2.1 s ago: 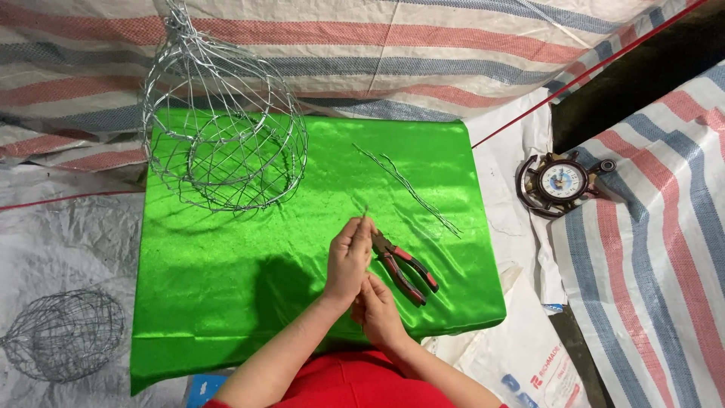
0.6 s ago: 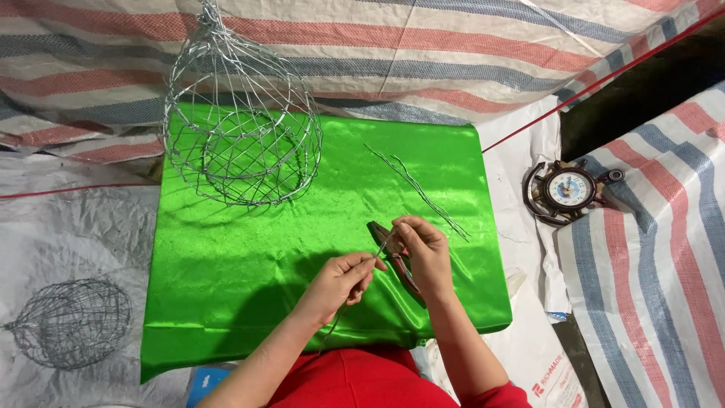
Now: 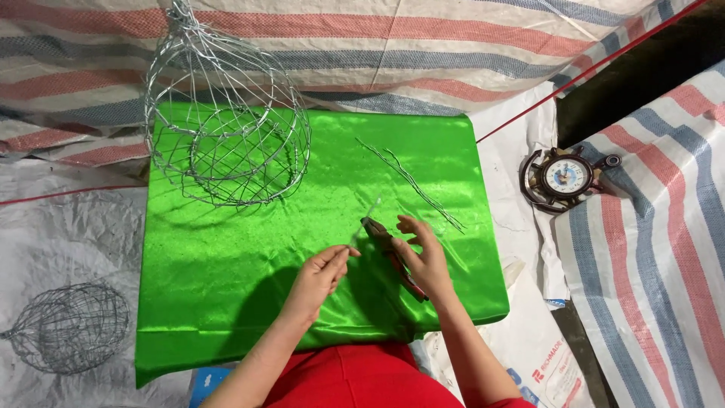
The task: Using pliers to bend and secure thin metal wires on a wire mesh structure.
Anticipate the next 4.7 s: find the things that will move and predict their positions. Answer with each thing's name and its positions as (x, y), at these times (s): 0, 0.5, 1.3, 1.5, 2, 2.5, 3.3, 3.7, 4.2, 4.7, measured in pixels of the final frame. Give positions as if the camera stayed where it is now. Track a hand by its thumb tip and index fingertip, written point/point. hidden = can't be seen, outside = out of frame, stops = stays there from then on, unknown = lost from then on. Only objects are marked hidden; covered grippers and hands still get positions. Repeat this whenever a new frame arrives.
red and black pliers: (390, 249) (405, 246) (399, 269) (406, 266) (413, 254) (402, 247) stops
thin twisted metal wire strands: (343, 255) (325, 241) (342, 240) (352, 246) (349, 252) (344, 246) (364, 263) (366, 266) (370, 272) (369, 273)
left hand: (345, 253)/(357, 250) (325, 243)/(335, 248) (343, 246)/(354, 254) (353, 253)/(362, 262) (354, 254)/(357, 263) (346, 250)/(352, 251) (364, 267)/(372, 271) (366, 271)/(376, 282) (367, 274)/(378, 286) (367, 275)/(379, 280)
right hand: (391, 241)/(399, 215) (396, 263)/(405, 242) (390, 290)/(380, 262) (395, 285)/(385, 263) (397, 275)/(398, 241) (399, 269)/(406, 235) (428, 234)/(416, 226) (424, 238)/(414, 235) (420, 241)/(413, 242) (422, 244)/(408, 248)

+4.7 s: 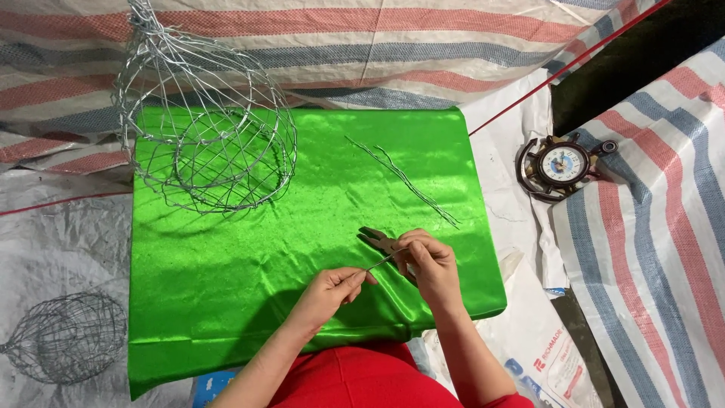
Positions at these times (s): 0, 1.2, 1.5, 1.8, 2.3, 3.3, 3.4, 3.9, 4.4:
thin twisted metal wire strands: (362, 273) (362, 269) (363, 269) (361, 260) (366, 265) (350, 255) (351, 255) (367, 268) (365, 267)
left hand: (362, 274)/(374, 280) (365, 269)/(368, 288) (367, 269)/(370, 287) (357, 257)/(373, 269) (361, 266)/(375, 264) (359, 255)/(361, 247) (358, 257)/(359, 249) (371, 264)/(375, 275) (365, 262)/(372, 269)
right hand: (415, 242)/(401, 246) (407, 236)/(394, 242) (403, 232)/(390, 240) (391, 237)/(380, 235) (392, 234)/(383, 235) (383, 239)/(371, 243) (387, 236)/(371, 243) (395, 236)/(380, 241) (377, 248)/(369, 249)

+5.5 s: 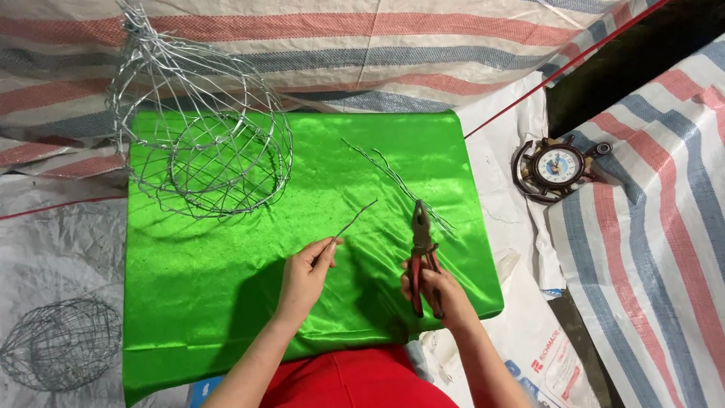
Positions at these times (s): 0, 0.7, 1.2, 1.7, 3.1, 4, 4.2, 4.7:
red and black pliers: (424, 255) (396, 255) (404, 251) (398, 251) (445, 281) (382, 277) (381, 272) (391, 272)
thin twisted metal wire strands: (333, 240) (333, 239) (338, 240) (336, 240) (392, 305) (349, 255) (347, 254) (355, 250)
left hand: (335, 249)/(343, 242) (333, 242)/(338, 228) (343, 242)/(342, 233) (342, 243)/(341, 234) (392, 305)/(389, 323) (346, 255)/(356, 264) (343, 253)/(358, 259) (354, 250)/(365, 257)
right hand: (424, 270)/(406, 263) (396, 285)/(385, 264) (393, 278)/(391, 268) (391, 278)/(389, 262) (430, 264)/(436, 256) (384, 299)/(379, 260) (384, 295)/(378, 262) (392, 288)/(388, 258)

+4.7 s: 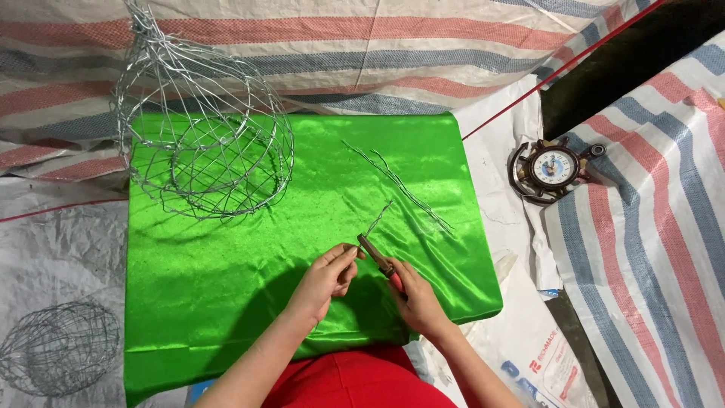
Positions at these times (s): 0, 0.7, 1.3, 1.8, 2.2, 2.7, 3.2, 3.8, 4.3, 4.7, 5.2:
red and black pliers: (390, 272) (386, 261) (396, 248) (400, 246) (438, 270) (398, 245) (393, 275) (374, 309) (387, 265) (387, 251) (403, 235)
thin twisted metal wire strands: (353, 252) (334, 238) (328, 237) (334, 247) (376, 297) (347, 250) (324, 218) (291, 210) (330, 227) (344, 243) (353, 251)
left hand: (352, 251)/(364, 258) (334, 242)/(336, 230) (328, 243)/(327, 235) (338, 250)/(336, 251) (375, 302)/(373, 321) (347, 251)/(354, 265) (321, 217)/(332, 219) (283, 209)/(292, 206) (325, 233)/(337, 232) (340, 246)/(349, 249) (345, 262)/(354, 261)
right hand: (390, 289)/(386, 259) (384, 290)/(384, 251) (388, 273)/(391, 247) (394, 263)/(396, 237) (425, 263)/(429, 247) (395, 264)/(391, 233) (405, 303)/(383, 280) (392, 339)/(365, 319) (392, 295)/(377, 266) (385, 286)/(381, 254) (398, 261)/(398, 236)

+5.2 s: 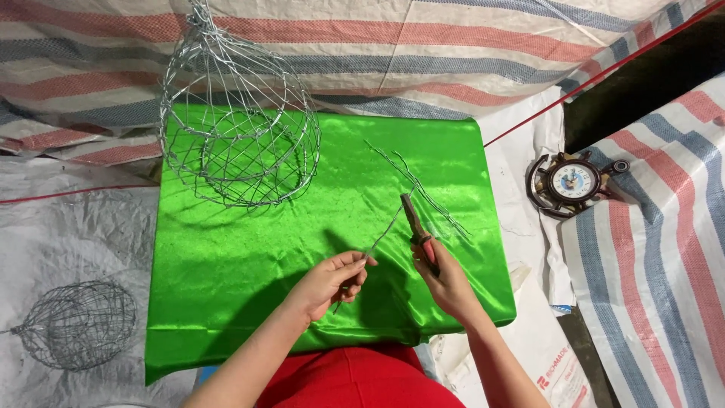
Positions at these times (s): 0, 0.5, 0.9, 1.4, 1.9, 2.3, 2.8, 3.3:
red and black pliers: (421, 238) (431, 235) (429, 245) (432, 245) (436, 242) (438, 244) (387, 280) (379, 301)
thin twisted metal wire strands: (370, 250) (368, 245) (359, 246) (349, 234) (356, 246) (366, 266) (345, 281) (337, 199)
left hand: (363, 262)/(371, 261) (359, 262)/(356, 256) (343, 258)/(342, 255) (318, 240)/(321, 237) (345, 255)/(333, 264) (344, 279)/(344, 300) (363, 273)/(377, 267) (339, 209)/(348, 202)
right hand: (415, 264)/(415, 238) (421, 260)/(425, 235) (420, 268)/(421, 238) (426, 270)/(427, 247) (427, 261)/(429, 234) (432, 268)/(426, 256) (387, 299)/(373, 277) (394, 329)/(366, 307)

